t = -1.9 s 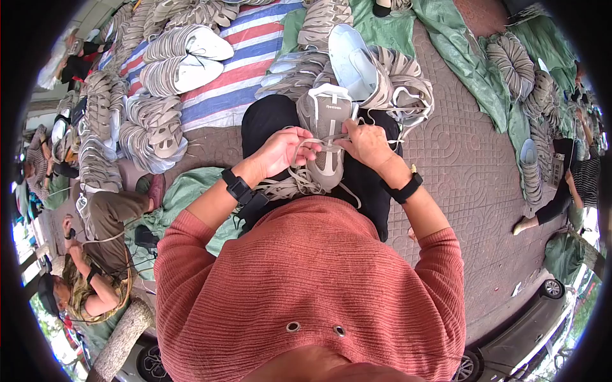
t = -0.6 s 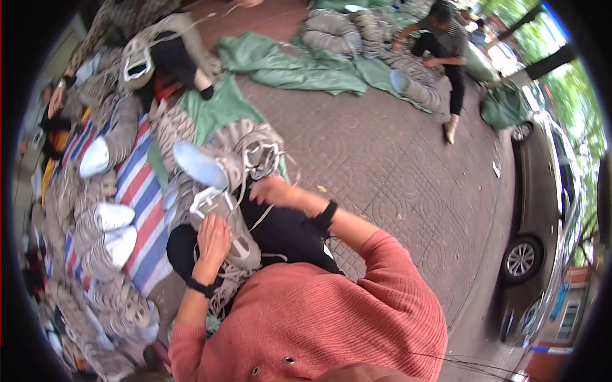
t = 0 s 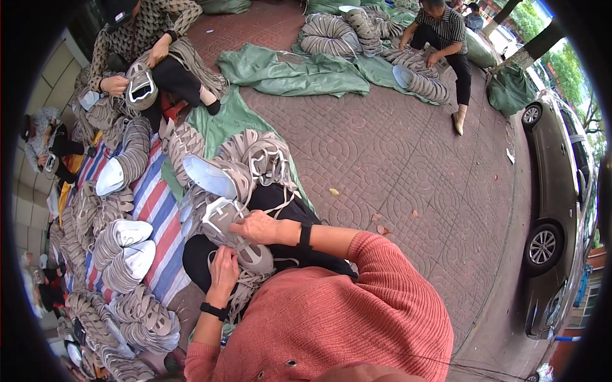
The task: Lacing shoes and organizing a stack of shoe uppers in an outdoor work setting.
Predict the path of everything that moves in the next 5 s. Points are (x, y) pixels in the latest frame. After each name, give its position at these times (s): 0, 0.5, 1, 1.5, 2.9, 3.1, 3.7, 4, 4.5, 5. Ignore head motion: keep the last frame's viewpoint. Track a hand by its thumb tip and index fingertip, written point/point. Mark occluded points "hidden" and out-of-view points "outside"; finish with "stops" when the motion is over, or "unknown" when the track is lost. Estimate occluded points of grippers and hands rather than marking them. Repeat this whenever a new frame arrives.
grey flat shoelace: (239, 244) (242, 243) (245, 237) (242, 242) (245, 241) (248, 239) (250, 236) (223, 252) (248, 242) (245, 239)
left hand: (235, 257)/(233, 254) (237, 253)/(234, 251) (238, 244)/(238, 241) (241, 251)/(235, 245) (242, 249)/(236, 244) (243, 249)/(237, 244) (235, 229)/(231, 228) (141, 279)/(150, 289) (239, 231)/(238, 226) (243, 235)/(242, 232)
right hand: (245, 235)/(238, 229) (250, 230)/(245, 224) (252, 225)/(246, 221) (245, 233)/(240, 227) (244, 234)/(247, 226) (235, 220)/(238, 214) (258, 219)/(259, 221) (265, 235)/(266, 234) (261, 236)/(263, 236) (257, 239)/(257, 237)

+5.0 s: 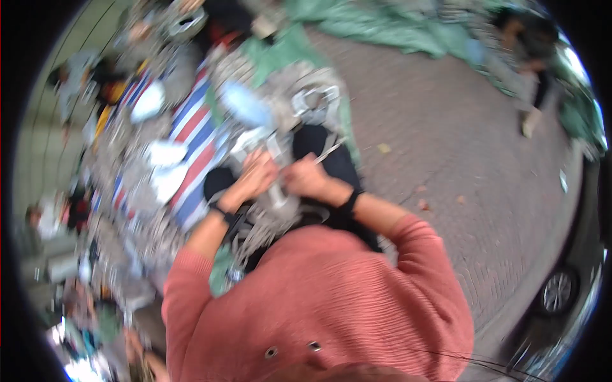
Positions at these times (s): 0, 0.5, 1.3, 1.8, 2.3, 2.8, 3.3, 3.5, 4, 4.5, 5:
grey and white shoe upper: (268, 174) (264, 177) (260, 185) (267, 180) (262, 181) (265, 180) stops
grey flat shoelace: (274, 181) (265, 183) (260, 190) (242, 185) (247, 192) (266, 187) (268, 186) (272, 183) (273, 183) (272, 185) (274, 180)
left hand: (272, 177)/(272, 174) (261, 182)/(264, 179) (259, 179)/(262, 173) (48, 216)/(47, 217) (217, 182)/(213, 172) (264, 180)/(262, 176) (266, 178)/(266, 172) (269, 186)/(270, 179) (269, 180)/(271, 175) (268, 176)/(269, 173) (270, 168)/(268, 166)
right hand: (287, 184)/(287, 182) (273, 183)/(271, 168) (272, 181)/(264, 177) (285, 171)/(284, 168) (289, 177)/(274, 173) (288, 185)/(283, 184) (285, 180)/(284, 176) (283, 176)/(281, 170) (288, 179)/(287, 176) (285, 181)/(282, 178) (289, 182)/(288, 180)

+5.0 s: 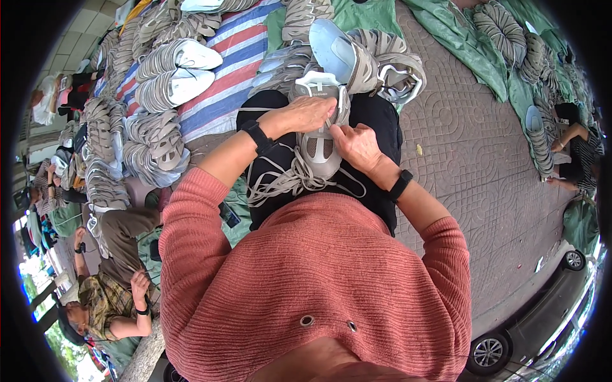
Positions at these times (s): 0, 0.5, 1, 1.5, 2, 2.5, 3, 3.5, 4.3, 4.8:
grey flat shoelace: (325, 129) (323, 130) (322, 131) (319, 136) (317, 132) (320, 131) (337, 132) (318, 133) (323, 136) (317, 133)
left hand: (327, 115)/(324, 112) (323, 112)/(325, 107) (326, 122)/(317, 108) (309, 131)/(299, 118) (304, 132)/(298, 130) (337, 136)/(332, 147) (325, 108)/(321, 134) (100, 163)/(98, 169) (302, 126)/(301, 127) (305, 124)/(298, 123)
right hand: (338, 138)/(340, 135) (353, 128)/(341, 118) (345, 130)/(337, 127) (333, 135)/(338, 132) (326, 127)/(325, 124) (314, 138)/(318, 123) (316, 131)/(314, 132) (498, 168)/(499, 177) (349, 113)/(339, 111) (321, 124)/(317, 121)

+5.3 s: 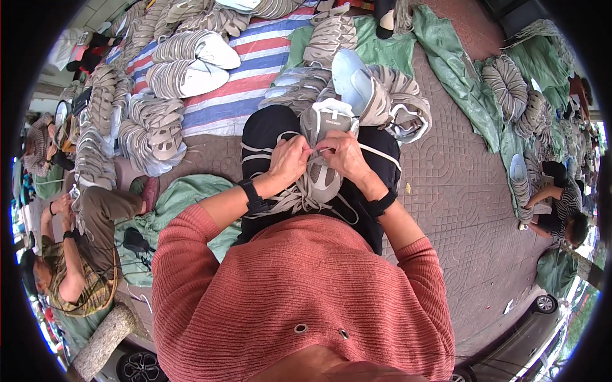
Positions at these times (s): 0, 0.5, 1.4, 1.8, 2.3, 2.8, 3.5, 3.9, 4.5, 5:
grey flat shoelace: (320, 154) (317, 159) (338, 167) (395, 178) (349, 163) (323, 153) (333, 161) (331, 159) (303, 126) (278, 128)
left hand: (310, 150)/(303, 149) (297, 149)/(296, 147) (306, 145)/(312, 138) (314, 141)/(320, 139) (333, 155)/(331, 147) (228, 105)/(206, 113) (330, 154)/(336, 151) (328, 156)/(334, 153) (183, 25)/(178, 22) (92, 41)/(93, 45)
right hand: (327, 151)/(322, 150) (309, 150)/(306, 147) (409, 130)/(399, 125) (540, 213)/(541, 205) (364, 169)/(354, 166) (353, 152)/(350, 144) (348, 165)/(345, 164) (340, 160)/(347, 146) (349, 158)/(348, 150) (353, 155)/(352, 151)

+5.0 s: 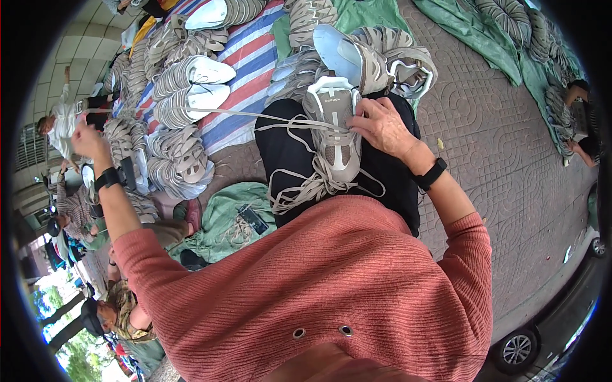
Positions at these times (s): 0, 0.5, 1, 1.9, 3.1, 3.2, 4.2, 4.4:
grey flat shoelace: (287, 120) (289, 119) (304, 127) (337, 135) (340, 137) (340, 137) (339, 134) (327, 121)
left hand: (81, 120)/(83, 122) (135, 69)/(141, 75) (268, 74)/(269, 71) (328, 131)/(328, 127) (337, 131)/(330, 122) (338, 131)/(330, 122) (337, 125)/(336, 119) (311, 88)/(305, 88)
right hand: (359, 126)/(357, 122) (355, 134)/(351, 134) (355, 121)/(352, 115) (351, 126)/(352, 123) (361, 139)/(358, 133) (360, 139)/(358, 132) (368, 127)/(354, 114) (366, 134)/(354, 127)

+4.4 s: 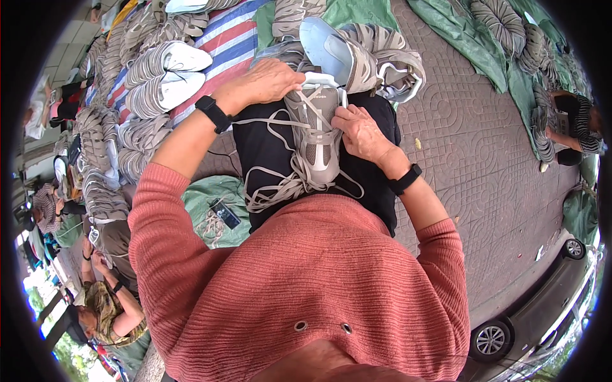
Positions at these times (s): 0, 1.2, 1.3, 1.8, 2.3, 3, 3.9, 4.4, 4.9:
grey flat shoelace: (311, 117) (305, 107) (308, 109) (314, 110) (326, 122) (318, 132) stops
left hand: (298, 81)/(291, 81) (297, 53)/(319, 62) (301, 55)/(323, 65) (284, 41)/(295, 34) (331, 127)/(327, 121) (319, 140)/(318, 128) (328, 147)/(328, 145) (319, 132)/(317, 128) (308, 124)/(313, 120)
right hand: (350, 132)/(338, 125) (337, 134)/(334, 132) (340, 135)/(335, 133) (343, 132)/(339, 117) (346, 112)/(335, 102) (326, 120)/(328, 116) (345, 138)/(341, 113) (339, 134)/(334, 129) (341, 135)/(330, 126)

